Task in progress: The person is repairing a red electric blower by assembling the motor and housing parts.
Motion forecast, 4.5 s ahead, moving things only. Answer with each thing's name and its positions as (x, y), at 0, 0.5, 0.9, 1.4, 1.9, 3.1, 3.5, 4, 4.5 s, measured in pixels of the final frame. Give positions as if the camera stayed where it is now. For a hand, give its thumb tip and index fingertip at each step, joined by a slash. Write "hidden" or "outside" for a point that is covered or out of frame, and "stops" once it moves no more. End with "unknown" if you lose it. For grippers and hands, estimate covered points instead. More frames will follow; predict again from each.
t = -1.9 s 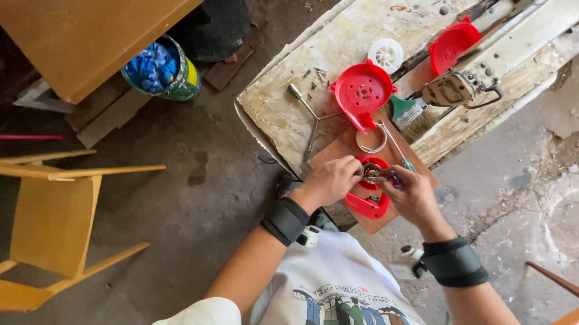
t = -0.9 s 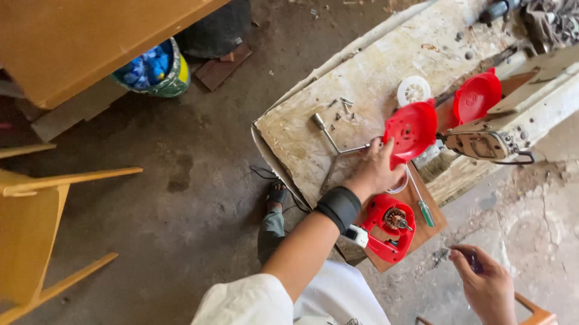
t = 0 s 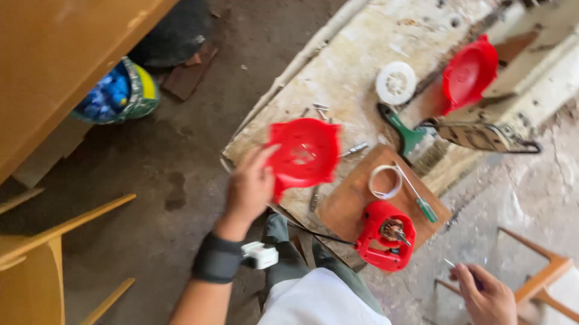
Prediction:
red blower motor body with handle: (386, 237) (386, 237) (386, 237) (386, 237) (386, 237) (386, 237) (386, 237) (370, 222) (372, 219)
red fan housing half with holes: (303, 154) (281, 165) (308, 147) (335, 120) stops
small purple-handled screwdriver: (469, 276) (451, 234) (453, 222) (425, 169) (436, 209) (493, 276) (438, 252) (378, 208) (373, 201)
left hand: (268, 169)/(278, 144) (251, 169)/(257, 154) (283, 149)/(291, 130) (322, 146)/(325, 126) (351, 174)/(343, 175) (442, 222)/(440, 214) (418, 251)/(417, 241) (363, 223)/(357, 208) (366, 219)/(358, 204)
right hand: (460, 270)/(456, 274) (437, 230)/(439, 226) (438, 219)/(439, 218) (413, 172)/(415, 166) (420, 212)/(420, 199) (478, 270)/(478, 262) (422, 253)/(423, 245) (376, 212)/(380, 209) (373, 213)/(375, 203)

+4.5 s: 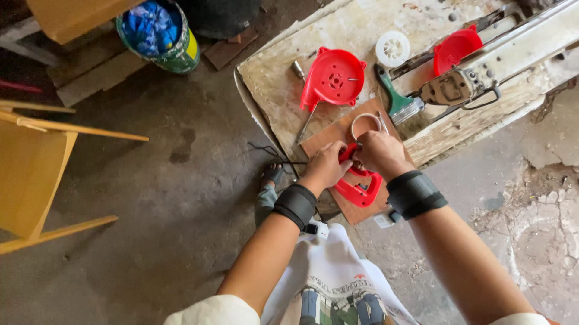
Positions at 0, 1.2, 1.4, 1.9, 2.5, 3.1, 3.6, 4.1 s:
small purple-handled screwdriver: (358, 147) (370, 158) (367, 160) (364, 159) (369, 157) (374, 157) (374, 158) (370, 153)
left hand: (351, 162)/(345, 149) (355, 160)/(349, 148) (356, 161)/(350, 148) (356, 160)/(350, 147) (354, 163)/(367, 140) (363, 158)/(371, 149) (368, 164)/(375, 150) (367, 162)/(376, 150)
right hand: (357, 157)/(361, 150) (366, 163)/(369, 156) (366, 164)/(367, 157) (366, 167)/(370, 149) (364, 159)/(373, 154) (368, 161)/(379, 153) (366, 161)/(382, 159) (366, 152)/(380, 164)

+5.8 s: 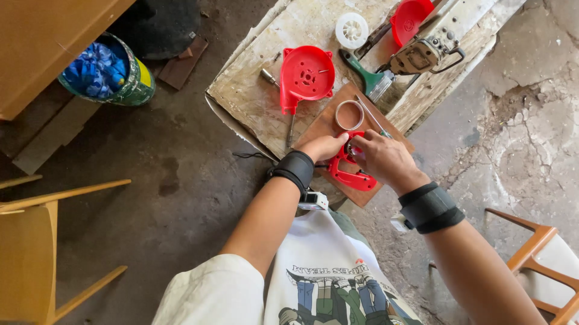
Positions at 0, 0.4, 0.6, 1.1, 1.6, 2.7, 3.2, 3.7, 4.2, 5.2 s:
red blower motor body with handle: (350, 164) (351, 166) (350, 162) (354, 163) (351, 163) (344, 168) (347, 158) (351, 149) stops
small purple-handled screwdriver: (356, 149) (359, 149) (358, 148) (381, 155) (376, 159) (377, 161) (388, 168) (385, 166) (386, 167) (383, 159)
left hand: (348, 134)/(343, 152) (349, 134)/(348, 149) (349, 133)/(347, 149) (363, 142)/(341, 149) (367, 140)/(347, 137) (342, 180)/(333, 187) (352, 142)/(337, 133) (356, 136)/(348, 121) (353, 130)/(348, 121) (355, 131)/(346, 120)
right hand: (354, 156)/(354, 142) (353, 151)/(357, 139) (362, 155)/(358, 141) (373, 156)/(382, 151) (369, 158)/(381, 161) (377, 162)/(381, 158) (379, 169)/(385, 165) (378, 167)/(385, 166) (378, 168)/(385, 166) (380, 159)/(388, 160)

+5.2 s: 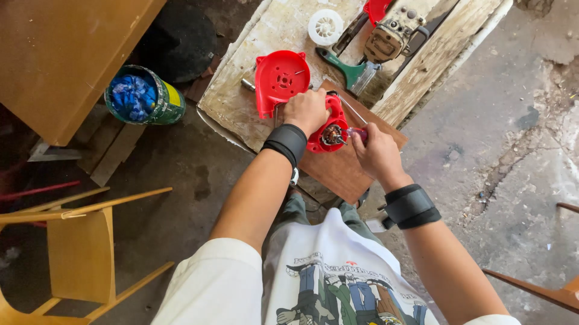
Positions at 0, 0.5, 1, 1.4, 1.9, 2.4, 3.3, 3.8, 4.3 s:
small purple-handled screwdriver: (357, 135) (356, 137) (356, 135) (349, 137) (350, 138) (347, 141) (342, 142) (348, 142) (348, 139)
left hand: (328, 110)/(319, 99) (322, 105)/(320, 101) (321, 103)/(319, 102) (321, 100)/(320, 100) (321, 101)/(320, 100) (321, 101)/(320, 101) (325, 110)/(321, 102) stops
right hand: (353, 135)/(364, 135) (350, 140)/(361, 129) (349, 136)/(360, 131) (351, 134)/(357, 147) (346, 143)/(358, 137) (342, 146)/(347, 135) (345, 140)/(342, 148) (344, 142)/(347, 140) (344, 139)/(345, 138)

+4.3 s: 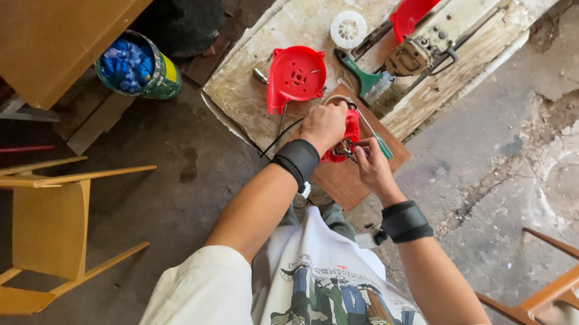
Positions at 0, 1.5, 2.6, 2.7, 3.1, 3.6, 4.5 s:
red blower motor body with handle: (340, 138) (340, 133) (333, 133) (334, 135) (329, 155) (315, 142) (315, 142)
red fan housing half with holes: (297, 77) (297, 77) (297, 77) (297, 77) (297, 77) (297, 77) (289, 54)
small purple-handled screwdriver: (359, 149) (357, 151) (359, 148) (360, 149) (372, 150) (384, 155) (406, 178)
long silver screw: (315, 71) (315, 71) (315, 71) (315, 71) (315, 71) (315, 71) (305, 49)
left hand: (338, 117)/(337, 114) (338, 118)/(337, 115) (339, 125)/(333, 115) (340, 124)/(334, 114) (328, 139)/(322, 127) (303, 126)/(296, 126) (273, 69)/(268, 63)
right hand: (355, 149)/(355, 148) (352, 146)/(356, 150) (353, 143)/(357, 146) (355, 141)/(358, 147) (363, 146)/(368, 147) (372, 158)/(381, 152) (396, 177)/(404, 169)

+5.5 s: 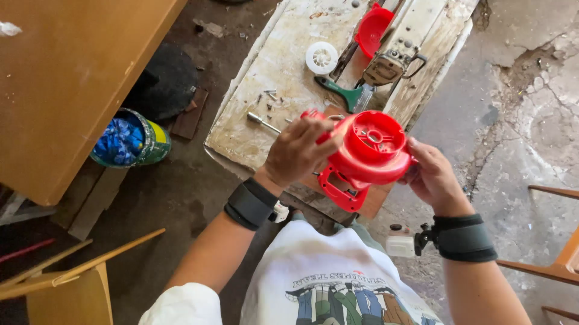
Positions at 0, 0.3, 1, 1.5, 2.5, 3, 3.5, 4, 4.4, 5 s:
red fan housing half with holes: (369, 149) (384, 143) (394, 148) (356, 179) (366, 162) (390, 148) (389, 145) (384, 158) (391, 170) (356, 192)
small purple-handled screwdriver: (433, 171) (437, 160) (430, 182) hidden hidden hidden hidden hidden hidden hidden
left hand: (333, 144)/(339, 135) (334, 141)/(322, 107) (353, 148)/(355, 134) (325, 177)/(336, 163) (346, 148)/(357, 138) (357, 158)/(365, 155) (359, 149)/(369, 150) (356, 154)/(364, 152) (361, 178)/(367, 175) (340, 150)/(350, 142)
right hand: (414, 139)/(395, 151) (425, 156)/(418, 150) (426, 156)/(418, 142) (383, 172)/(380, 167) (392, 170)/(389, 166) (420, 155)/(411, 166) (424, 153)/(401, 163) (408, 172)/(402, 173) (427, 166)/(425, 155) (404, 153)/(390, 158)

